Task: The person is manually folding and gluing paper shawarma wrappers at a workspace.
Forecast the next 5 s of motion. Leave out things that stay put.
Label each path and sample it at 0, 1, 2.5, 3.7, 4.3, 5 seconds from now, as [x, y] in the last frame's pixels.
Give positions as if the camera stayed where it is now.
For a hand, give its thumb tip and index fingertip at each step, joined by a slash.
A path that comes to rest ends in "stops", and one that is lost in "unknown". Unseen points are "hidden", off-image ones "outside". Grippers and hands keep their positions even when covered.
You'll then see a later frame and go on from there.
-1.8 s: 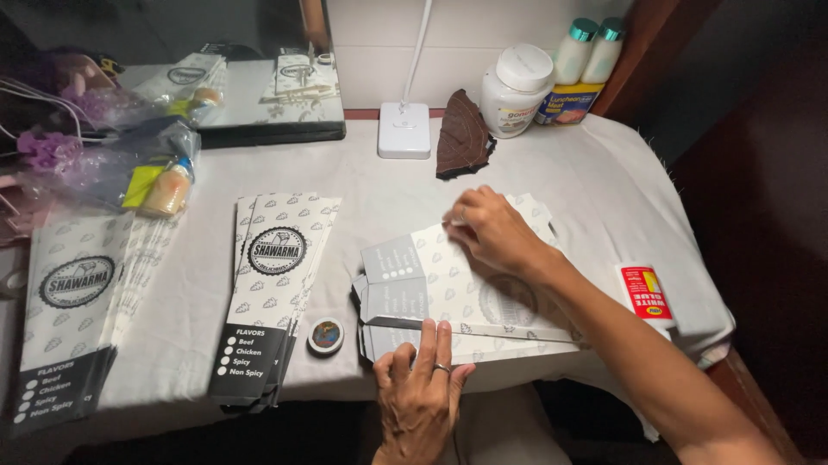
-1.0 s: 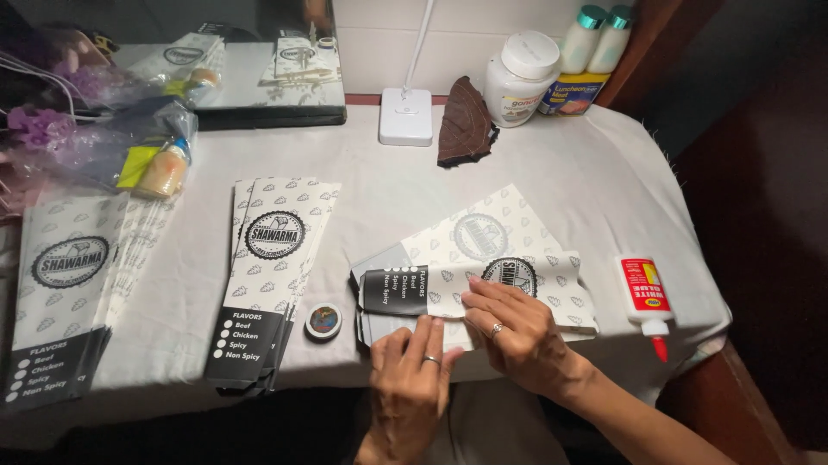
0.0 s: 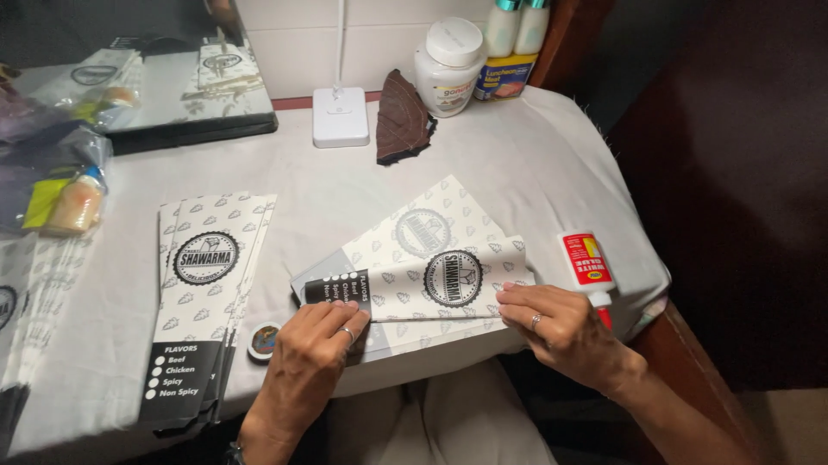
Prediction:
printed paper shawarma wrapper: [417, 287] [415, 289] [437, 270] [400, 289] stops
left hand: [355, 319]/[364, 318] [373, 322]/[387, 315] [430, 363]/[459, 324] [406, 366]/[430, 315] [398, 369]/[428, 315] [395, 358]/[440, 313]
right hand: [506, 315]/[501, 310] [505, 314]/[510, 313] [319, 312]/[292, 297] [420, 274]/[403, 261] [504, 253]/[491, 241] [509, 318]/[492, 301]

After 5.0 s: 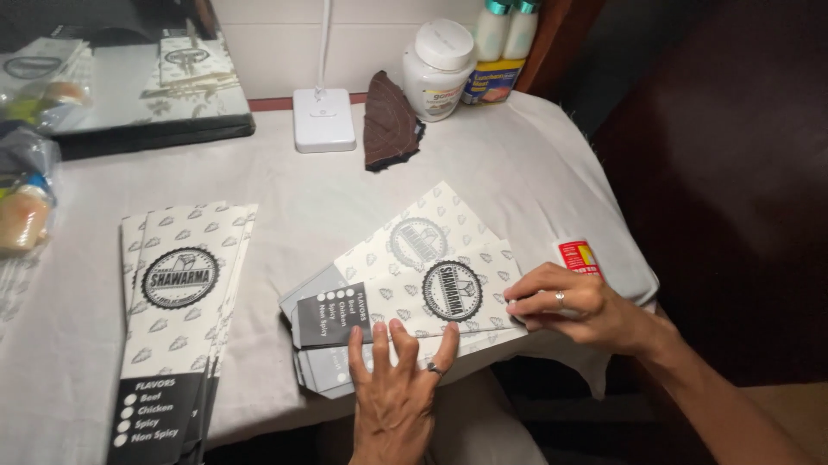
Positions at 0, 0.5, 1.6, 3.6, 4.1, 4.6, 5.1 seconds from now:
printed paper shawarma wrapper: [414, 300] [451, 274] [420, 295] [169, 323] stops
printed paper shawarma wrapper: [408, 252] [408, 252] [408, 252] [408, 252] [408, 252] [408, 252] [412, 283]
left hand: [403, 373]/[453, 325] [420, 381]/[460, 322] [398, 362]/[433, 319] [346, 319]/[330, 317] [299, 322]/[286, 321] [321, 289]/[317, 294] [356, 391]/[319, 347]
right hand: [524, 328]/[508, 311] [302, 318]/[279, 319] [488, 263]/[473, 250] unknown

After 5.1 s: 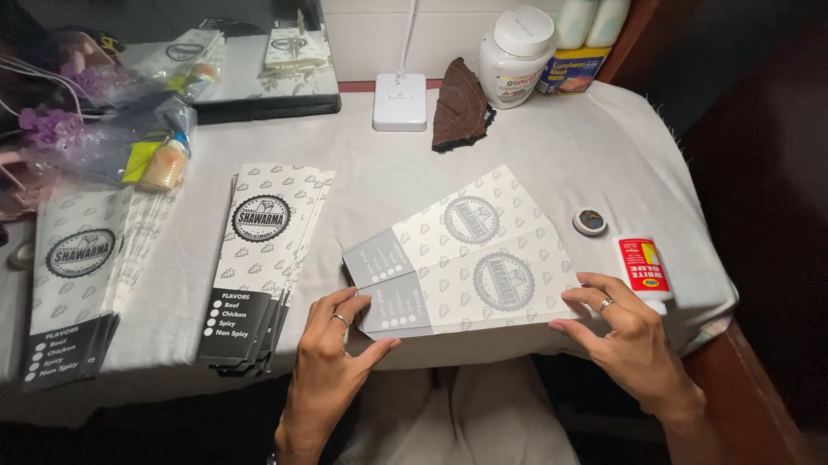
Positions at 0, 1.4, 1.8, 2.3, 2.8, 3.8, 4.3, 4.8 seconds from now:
left hand: [395, 343]/[368, 298] [397, 334]/[373, 303] [401, 340]/[373, 302] [401, 342]/[375, 302] [401, 340]/[376, 302] [414, 339]/[385, 309] [409, 329]/[389, 318] [388, 335]/[402, 332]
right hand: [556, 328]/[567, 301] [458, 329]/[455, 316] [457, 321]/[462, 316] [457, 316]/[464, 312] [457, 328]/[459, 314] [461, 326]/[463, 318] [461, 325]/[462, 317] [474, 323]/[465, 324]

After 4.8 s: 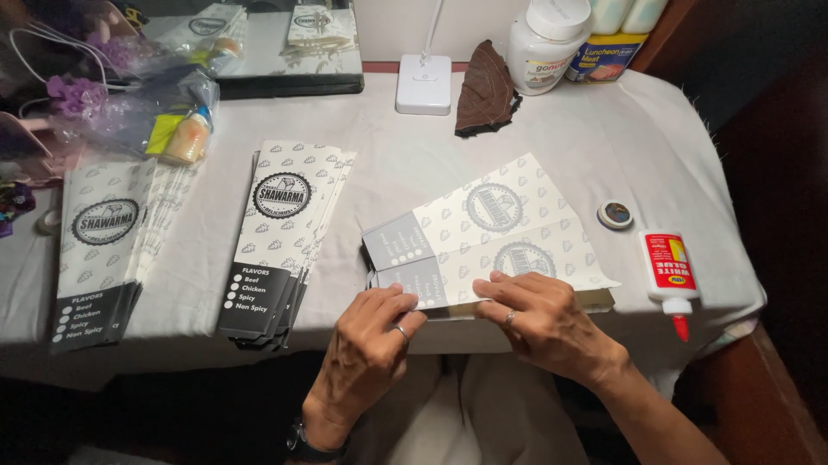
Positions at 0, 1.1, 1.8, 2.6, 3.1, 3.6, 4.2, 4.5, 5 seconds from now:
left hand: [404, 318]/[418, 316] [431, 318]/[418, 316] [428, 310]/[418, 316] [405, 298]/[417, 310] [405, 295]/[417, 305] [401, 313]/[404, 309] [400, 309]/[394, 307] [400, 303]/[393, 308] [396, 300]/[385, 307]
right hand: [492, 311]/[482, 311] [488, 301]/[488, 303] [489, 296]/[487, 298] [478, 297]/[482, 295] [460, 294]/[456, 301] [472, 299]/[456, 307] [461, 300]/[458, 308] [453, 301]/[460, 301] [450, 303]/[460, 302]

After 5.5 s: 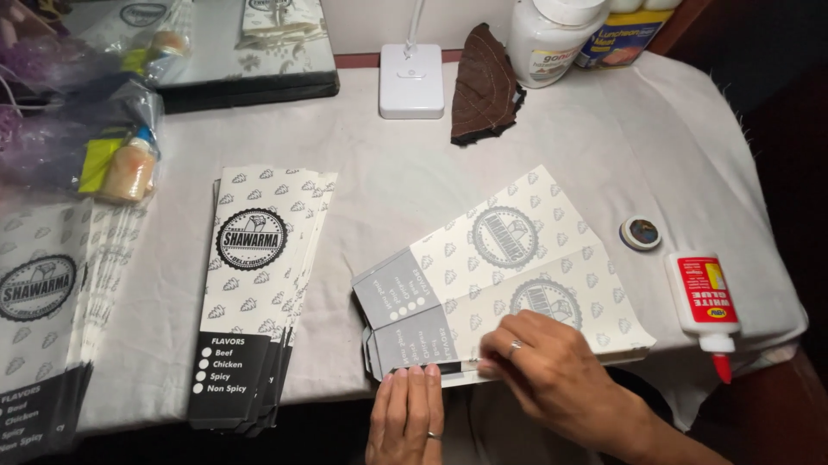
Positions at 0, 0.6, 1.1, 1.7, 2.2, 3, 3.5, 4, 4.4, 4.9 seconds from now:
printed paper shawarma wrapper: [494, 283] [492, 286] [492, 287] [493, 288] [492, 292] [503, 297] [502, 291] [497, 289] [494, 300] [475, 319]
small round white jar with dark label: [639, 232] [639, 232] [639, 232] [639, 232] [639, 232] [544, 368] [526, 376] [519, 364] [525, 377] [474, 378]
left hand: [431, 379]/[435, 369] [406, 378]/[490, 364] [407, 373]/[497, 356] [405, 373]/[492, 359] [401, 375]/[492, 362] [420, 381]/[498, 364] [435, 387]/[496, 362] [439, 387]/[496, 359] [465, 405]/[490, 363] [426, 390]/[477, 377]
right hand: [479, 360]/[494, 360] [510, 356]/[521, 356] [545, 349]/[568, 352] [583, 331]/[599, 335] [606, 324]/[614, 333] [555, 383]/[543, 365] [568, 401]/[536, 380] [535, 379]/[528, 364] [526, 391]/[516, 374] outside

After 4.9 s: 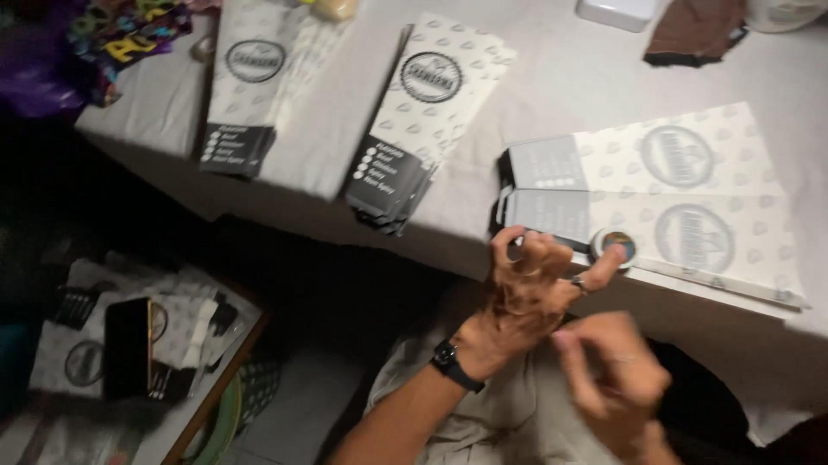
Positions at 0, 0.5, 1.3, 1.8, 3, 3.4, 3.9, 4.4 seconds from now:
printed paper shawarma wrapper: [640, 194] [641, 194] [642, 200] [642, 201] [673, 186] [669, 186] stops
small round white jar with dark label: [613, 248] [613, 248] [615, 257] [609, 254] [476, 198] [516, 209] [509, 204] [469, 181]
left hand: [551, 252]/[618, 247] [540, 255]/[622, 254] [552, 274]/[623, 259] [548, 289]/[615, 260] [502, 216]/[520, 193] [534, 225]/[542, 200] [526, 223]/[532, 204] [487, 198]/[493, 180]
right hand: [563, 333]/[564, 339] [471, 412]/[441, 366] [479, 432]/[483, 391] unknown

